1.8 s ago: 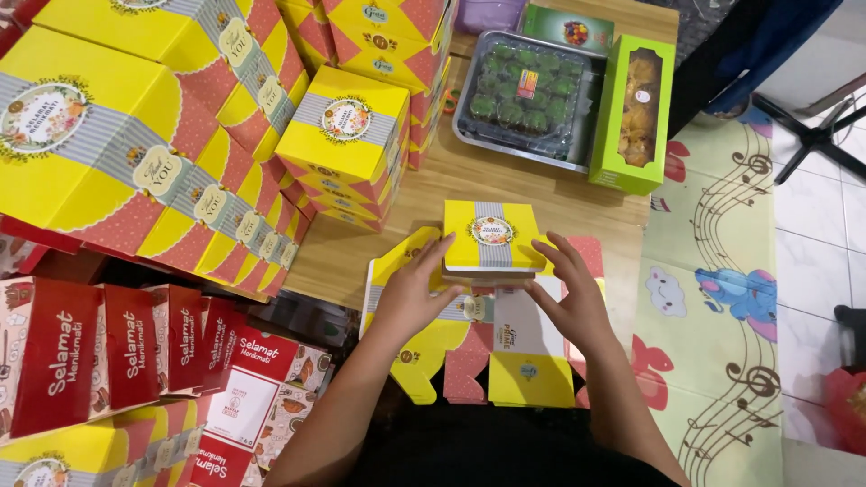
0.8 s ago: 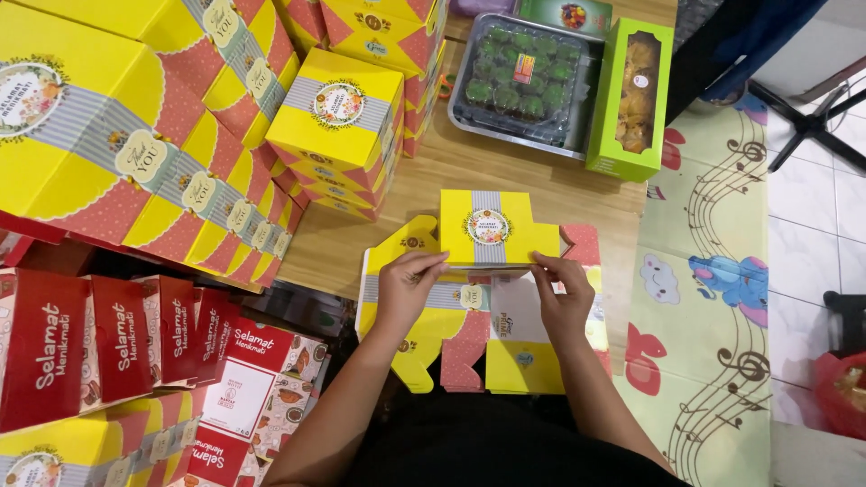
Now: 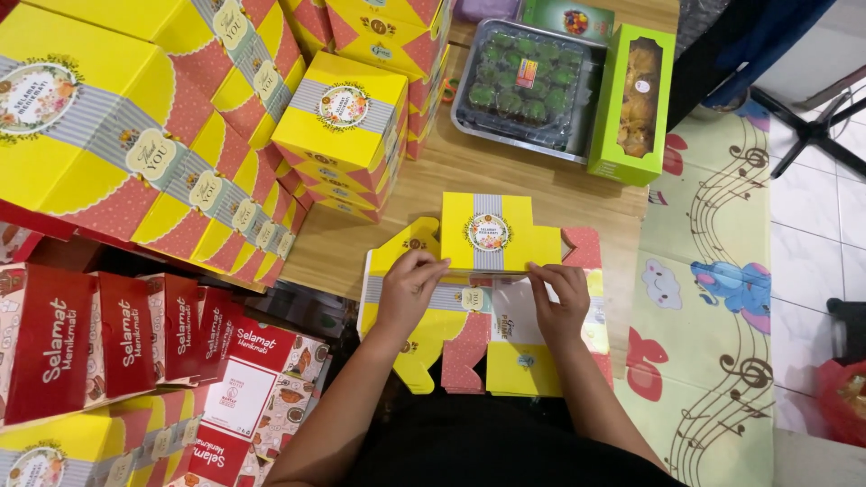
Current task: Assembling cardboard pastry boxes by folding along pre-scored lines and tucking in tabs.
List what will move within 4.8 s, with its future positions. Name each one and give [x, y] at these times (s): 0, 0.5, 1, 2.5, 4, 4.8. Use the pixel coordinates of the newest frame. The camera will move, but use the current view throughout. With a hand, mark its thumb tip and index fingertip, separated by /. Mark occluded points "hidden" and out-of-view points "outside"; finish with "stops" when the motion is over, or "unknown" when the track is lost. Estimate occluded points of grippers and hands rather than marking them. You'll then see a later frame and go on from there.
closed yellow pastry box: [489, 234] [487, 234] [481, 254] [323, 75] stops
left hand: [443, 271]/[449, 263] [451, 275]/[448, 266] [471, 302]/[441, 225] [368, 125]/[293, 103] [386, 309]/[358, 283] [401, 297]/[379, 268]
right hand: [532, 271]/[530, 265] [528, 251]/[537, 239] [537, 247]/[516, 239] [519, 253]/[508, 246] [579, 287]/[605, 270] [580, 286]/[605, 259]

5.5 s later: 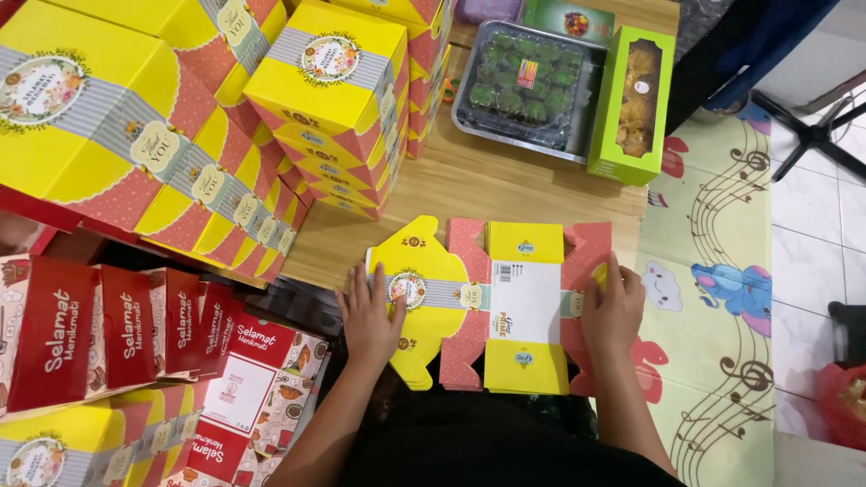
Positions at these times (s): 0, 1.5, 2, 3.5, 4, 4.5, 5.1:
foldable yellow pastry box with white inside: [490, 299] [490, 302] [562, 364] [508, 275] stops
left hand: [402, 295]/[380, 266] [401, 295]/[378, 264] [421, 314]/[397, 256] [395, 256]/[398, 233] [430, 259]/[408, 230] [432, 261]/[411, 228] [445, 265]/[420, 229]
right hand: [593, 281]/[611, 255] [594, 261]/[606, 240] [718, 305]/[735, 294] unknown

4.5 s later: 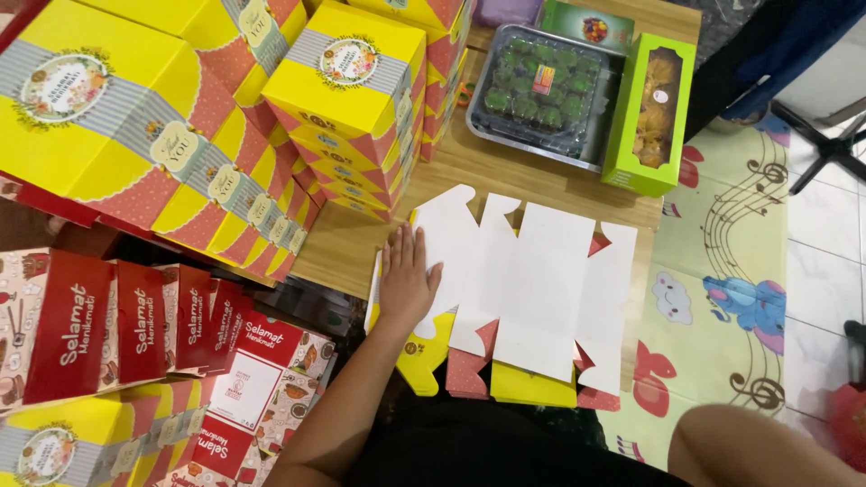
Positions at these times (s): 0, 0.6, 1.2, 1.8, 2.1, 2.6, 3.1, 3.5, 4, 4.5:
foldable yellow pastry box with white inside: [514, 281] [516, 275] [514, 265] [514, 262] stops
left hand: [440, 264]/[419, 231] [453, 269]/[429, 232] [439, 315]/[444, 302] [478, 262]/[470, 228] [488, 234]/[467, 198] [463, 206]/[459, 214] [472, 237]/[462, 221] [501, 233]/[489, 202] [504, 247]/[502, 236] [508, 260]/[503, 233]
right hand: [844, 431]/[827, 441] [497, 375]/[503, 315] [546, 295]/[550, 271] [518, 272]/[525, 243] [481, 340]/[490, 268] [480, 342]/[483, 281] [492, 273]/[509, 237] [478, 284]/[515, 231] [500, 267]/[511, 232] [542, 229]/[554, 197]

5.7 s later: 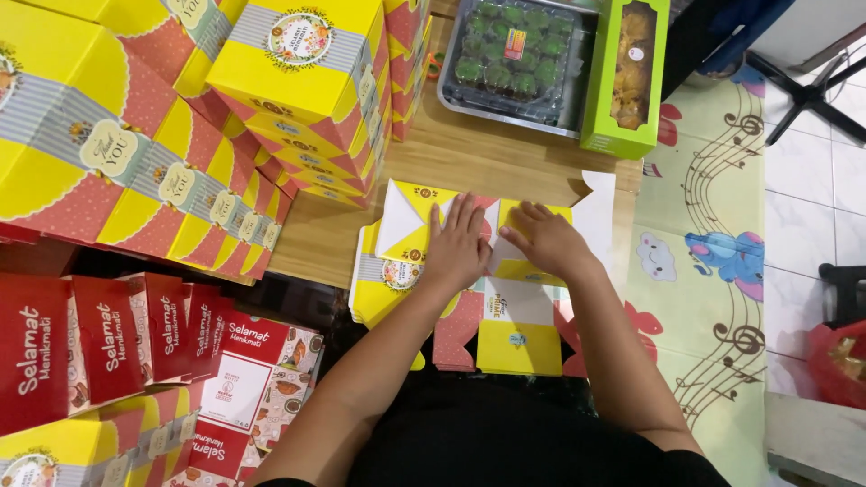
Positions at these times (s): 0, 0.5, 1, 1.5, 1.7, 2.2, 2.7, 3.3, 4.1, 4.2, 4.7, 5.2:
left hand: [483, 241]/[481, 212] [482, 238]/[481, 212] [482, 238]/[480, 211] [482, 240]/[480, 213] [482, 240]/[481, 214] [483, 239]/[481, 212] [483, 241]/[482, 214] [482, 240]/[480, 213] [483, 237]/[481, 211] [481, 237]/[479, 211] [504, 273]/[500, 244] [501, 266]/[495, 270]
right hand: [502, 228]/[512, 217] [543, 214]/[558, 217] [648, 198]/[635, 189] [605, 215]/[607, 194] [618, 219]/[599, 212] [602, 210]/[605, 204] [608, 233]/[623, 216] [608, 294]/[600, 290] [604, 271]/[621, 253] [605, 262]/[622, 242] [566, 257]/[572, 232] [592, 252]/[592, 246]

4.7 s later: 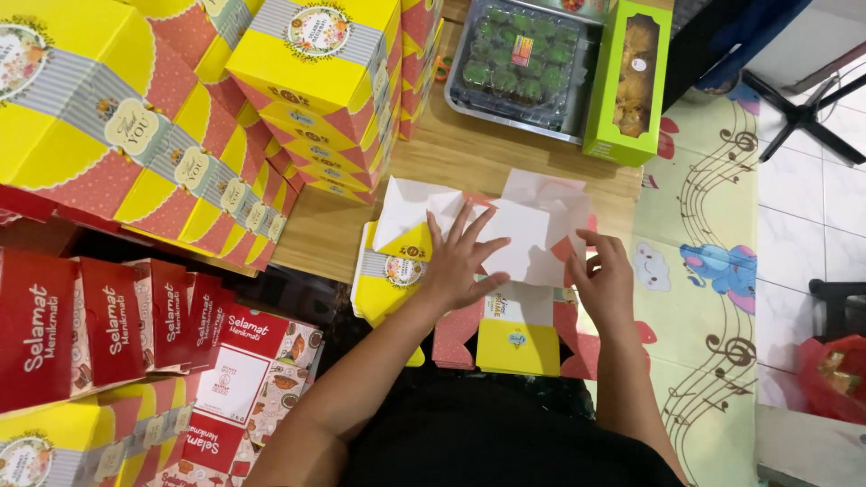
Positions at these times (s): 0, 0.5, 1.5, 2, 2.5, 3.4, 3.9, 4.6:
foldable yellow pastry box with white inside: [495, 235] [497, 230] [493, 232] [490, 234] [492, 232] [494, 231] [500, 209] [482, 209]
left hand: [511, 272]/[506, 244] [506, 265]/[500, 270] [519, 279]/[525, 274] [504, 282]/[525, 269] [473, 280]/[478, 282] [513, 290]/[518, 270] [468, 260]/[475, 261] [476, 271]/[484, 269]
right hand: [571, 259]/[578, 234] [597, 255]/[597, 249] [552, 285]/[555, 283] [536, 284]/[535, 271] [521, 277]/[529, 286] [534, 293]/[542, 268] [597, 274]/[579, 247] [508, 271]/[495, 270]

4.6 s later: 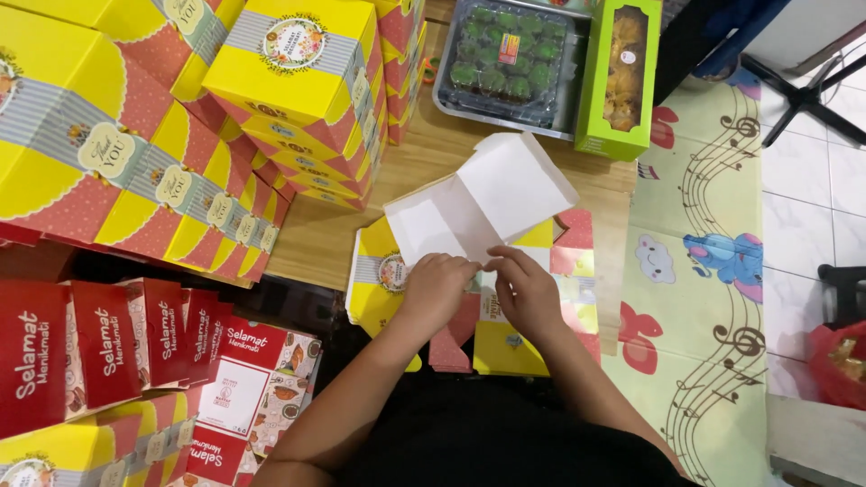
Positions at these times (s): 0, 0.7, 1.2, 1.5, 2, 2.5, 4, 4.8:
foldable yellow pastry box with white inside: [474, 211] [484, 215] [488, 216] [490, 219] [490, 222] [500, 208] [485, 219] [473, 212]
left hand: [470, 273]/[478, 271] [457, 268]/[459, 272] [461, 266]/[465, 270] [454, 270]/[465, 265] [436, 278]/[446, 268] [403, 260]/[417, 263] [432, 224]/[412, 200] [435, 205]/[426, 195]
right hand: [502, 272]/[489, 273] [514, 255]/[508, 257] [495, 261]/[489, 263] [479, 269]/[476, 262] [475, 275]/[460, 263] [493, 252]/[485, 242] [533, 243]/[546, 216] [513, 222]/[517, 205]

